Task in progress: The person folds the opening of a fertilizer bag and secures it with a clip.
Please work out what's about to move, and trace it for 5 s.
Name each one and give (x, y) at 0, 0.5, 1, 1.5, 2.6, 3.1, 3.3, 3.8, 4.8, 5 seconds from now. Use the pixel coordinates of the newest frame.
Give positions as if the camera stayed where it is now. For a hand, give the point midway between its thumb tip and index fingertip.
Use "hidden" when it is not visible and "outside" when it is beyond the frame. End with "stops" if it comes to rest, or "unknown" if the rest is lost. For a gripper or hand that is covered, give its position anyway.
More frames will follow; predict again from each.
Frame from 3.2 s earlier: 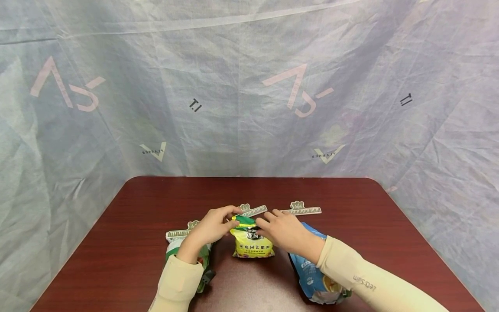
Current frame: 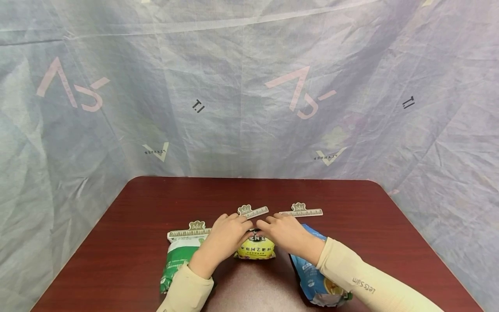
right hand: (261, 233) (262, 234) (262, 234) (263, 234) (266, 233) (262, 215) (260, 210) (258, 201) (250, 210) (248, 210)

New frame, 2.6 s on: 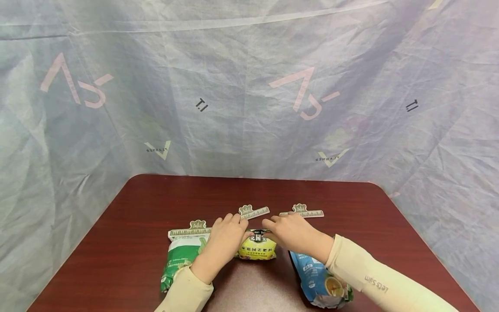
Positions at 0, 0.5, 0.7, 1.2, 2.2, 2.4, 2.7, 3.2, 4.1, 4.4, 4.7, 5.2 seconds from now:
left hand: (248, 232) (250, 233) (251, 234) (251, 235) (252, 237) (253, 237) (253, 237) stops
right hand: (268, 234) (264, 215) (262, 210) (260, 202) (251, 210) (249, 210) (245, 211) (243, 210) (247, 216) stops

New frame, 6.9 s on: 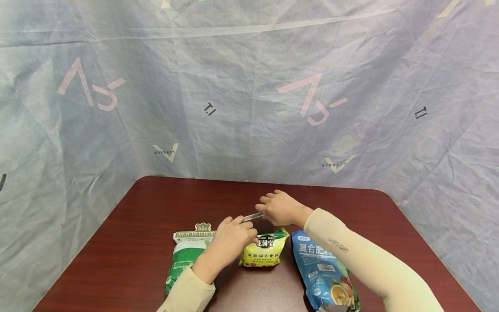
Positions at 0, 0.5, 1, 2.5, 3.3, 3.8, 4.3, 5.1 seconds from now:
long white bag clip: (258, 215) (263, 214) (274, 211) (285, 233) stops
left hand: (256, 243) (256, 243) (257, 243) (256, 243) (255, 244) (254, 245) (248, 250) (243, 251)
right hand: (263, 215) (266, 215) (278, 213) (294, 234) (288, 235) (284, 237) stops

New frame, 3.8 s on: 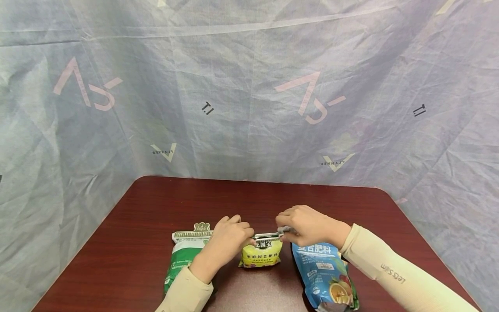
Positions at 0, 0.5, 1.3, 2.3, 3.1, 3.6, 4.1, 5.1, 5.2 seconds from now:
long white bag clip: (281, 233) (281, 233) (280, 233) (264, 236) (259, 237) (255, 238) (258, 238) (263, 239) (263, 239)
left hand: (253, 245) (247, 250) (242, 251) (243, 249) stops
right hand: (283, 236) (281, 238) (280, 237) (266, 240) (262, 241) (258, 243) (256, 241) (276, 240) (276, 240)

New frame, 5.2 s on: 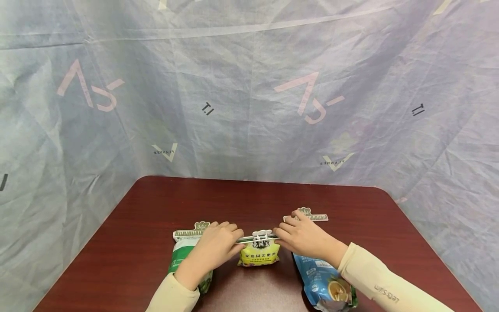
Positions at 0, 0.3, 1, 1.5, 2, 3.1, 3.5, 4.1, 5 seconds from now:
yellow fertilizer bag: (259, 252) (260, 253) (260, 256) (261, 257) (261, 257) (255, 266) (254, 266) stops
left hand: (243, 244) (243, 244) (241, 253) (241, 254) (244, 253) (237, 248) (235, 244) (235, 240) (236, 240)
right hand: (275, 239) (277, 241) (277, 246) (279, 249) (280, 250) (273, 247) (270, 245) (268, 241) (266, 240)

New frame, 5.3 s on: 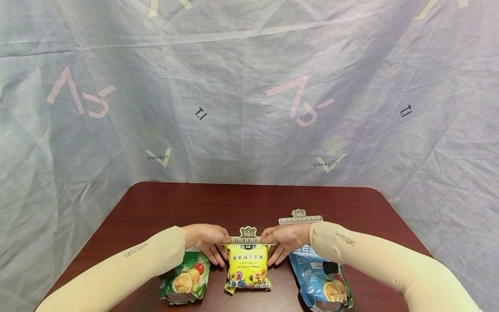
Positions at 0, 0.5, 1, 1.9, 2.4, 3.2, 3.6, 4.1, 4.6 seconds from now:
left hand: (232, 243) (233, 243) (234, 241) (235, 242) (235, 241) (241, 227) (252, 224) (266, 221) (279, 226)
right hand: (261, 242) (262, 243) (263, 244) (264, 244) (264, 243) (272, 234) (278, 227) (291, 220) (302, 218)

